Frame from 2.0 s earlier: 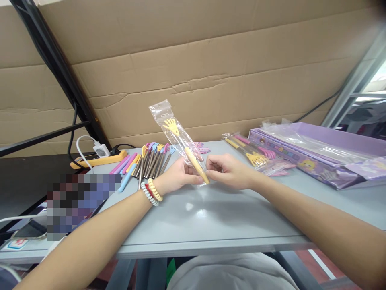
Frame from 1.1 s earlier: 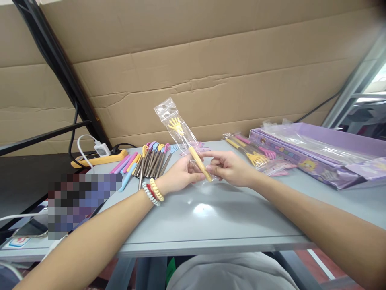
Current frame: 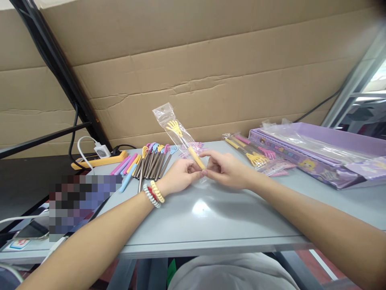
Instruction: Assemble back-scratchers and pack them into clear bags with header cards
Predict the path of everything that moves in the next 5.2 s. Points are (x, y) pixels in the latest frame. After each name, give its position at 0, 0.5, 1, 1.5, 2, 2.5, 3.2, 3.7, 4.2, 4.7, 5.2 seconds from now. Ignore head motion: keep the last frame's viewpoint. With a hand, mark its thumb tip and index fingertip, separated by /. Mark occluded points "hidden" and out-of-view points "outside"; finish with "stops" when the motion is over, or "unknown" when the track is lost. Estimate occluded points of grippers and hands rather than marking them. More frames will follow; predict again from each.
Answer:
yellow back-scratcher in clear bag: (187, 146) (190, 147) (190, 151) (190, 152) (191, 153) (190, 151) (176, 144) (180, 151) (185, 158) (193, 142) (190, 147)
left hand: (211, 174)/(200, 178) (208, 177)/(199, 179) (209, 179)/(202, 183) (210, 180)/(202, 184) (207, 175)/(206, 181) (204, 174)/(202, 181) (196, 161)/(197, 169) (201, 169)/(202, 176) (206, 183)/(213, 179) (206, 187)/(209, 181) (206, 164)/(203, 165)
right hand: (206, 172)/(198, 160) (206, 173)/(196, 149) (206, 174)/(195, 160) (210, 176)/(195, 161) (207, 177)/(195, 160) (210, 172)/(194, 159) (207, 168)/(197, 151) (202, 179)/(191, 158) (209, 181)/(196, 168) (216, 164)/(208, 158) (208, 171)/(203, 156)

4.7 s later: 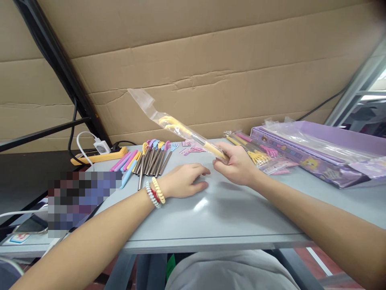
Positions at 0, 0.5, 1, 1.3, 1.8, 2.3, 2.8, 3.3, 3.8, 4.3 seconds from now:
yellow back-scratcher in clear bag: (194, 139) (191, 144) (189, 148) (188, 149) (177, 155) (177, 164) (179, 181) (176, 189) (175, 191) (175, 192)
pink and purple header card: hidden hidden hidden hidden hidden hidden (205, 143) (208, 143) (206, 155) (206, 149)
left hand: (207, 185)/(209, 178) (207, 161)/(204, 162) (193, 144)/(187, 147) (185, 140)/(182, 143) (179, 142)/(175, 145) (185, 147)/(178, 154) (191, 165)/(183, 169) (190, 174)/(182, 174) (190, 177)/(183, 176) (192, 178)/(185, 178)
right hand: (218, 162)/(209, 155) (209, 168)/(204, 154) (209, 173)/(201, 156) (208, 176)/(198, 159) (205, 167)/(197, 152) (203, 154)/(205, 146) (203, 146)/(206, 143) (207, 147)/(204, 146) (207, 161)/(204, 155) (204, 156)/(209, 157)

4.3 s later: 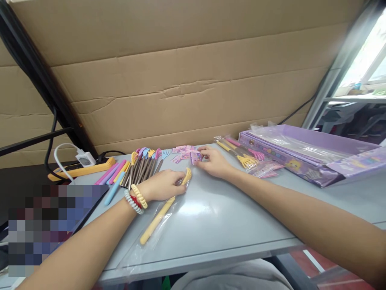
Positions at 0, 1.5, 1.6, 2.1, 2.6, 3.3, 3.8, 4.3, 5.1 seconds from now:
pink and purple header card: (197, 155) (203, 153) (203, 154) (205, 153) (202, 156) stops
right hand: (196, 163)/(200, 164) (200, 158)/(194, 152) (200, 155)/(195, 154) (206, 157)/(203, 156) (204, 157)/(198, 158) (199, 159)/(203, 161) (200, 158)/(208, 162) (201, 157)/(199, 153) (202, 157)/(198, 156)

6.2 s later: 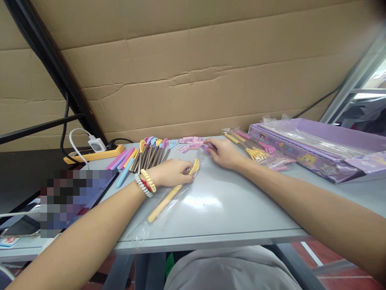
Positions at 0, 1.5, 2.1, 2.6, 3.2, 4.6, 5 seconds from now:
right hand: (209, 149)/(202, 144) (205, 152)/(207, 151) (211, 147)/(205, 145) (208, 147)/(208, 147) (205, 152)/(212, 151) (210, 148)/(206, 142) (209, 149)/(207, 143)

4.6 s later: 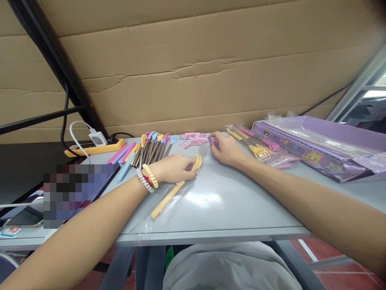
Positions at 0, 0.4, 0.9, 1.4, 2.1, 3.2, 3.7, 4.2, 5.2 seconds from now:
yellow back-scratcher in clear bag: (177, 187) (177, 187) (178, 187) (178, 187) (179, 187) (181, 182) (185, 174) stops
pink and purple header card: (212, 141) (212, 141) (209, 144) (209, 143) (209, 143) (217, 136) (224, 132) (225, 131) (214, 138)
left hand: (196, 174)/(188, 174) (197, 174)/(188, 174) (196, 174)/(187, 174) (197, 175)/(188, 174) (196, 174)/(187, 174) (199, 170)/(185, 172) stops
right hand: (213, 144)/(209, 138) (212, 145)/(209, 139) (209, 147)/(209, 143) (208, 147)/(208, 143) (208, 148)/(209, 145) (215, 141)/(213, 137) (222, 136)/(221, 131) (224, 137)/(221, 131) (212, 142)/(218, 139)

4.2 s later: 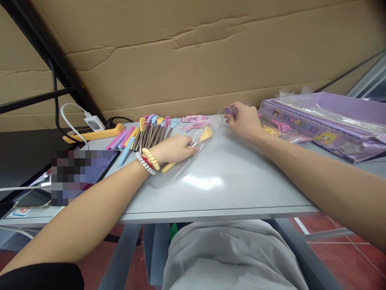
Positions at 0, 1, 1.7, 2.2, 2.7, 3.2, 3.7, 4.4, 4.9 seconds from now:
pink and purple header card: (230, 111) (217, 119) (220, 119) (218, 124) (224, 119) (223, 122) (221, 121) (224, 119) (220, 122)
right hand: (229, 118)/(225, 111) (215, 124)/(222, 121) (222, 122)/(223, 122) (219, 129)/(224, 125) (222, 126)/(222, 128) (222, 130)/(221, 129) (220, 127)/(223, 128) (225, 124)/(226, 126) (220, 127)/(225, 127)

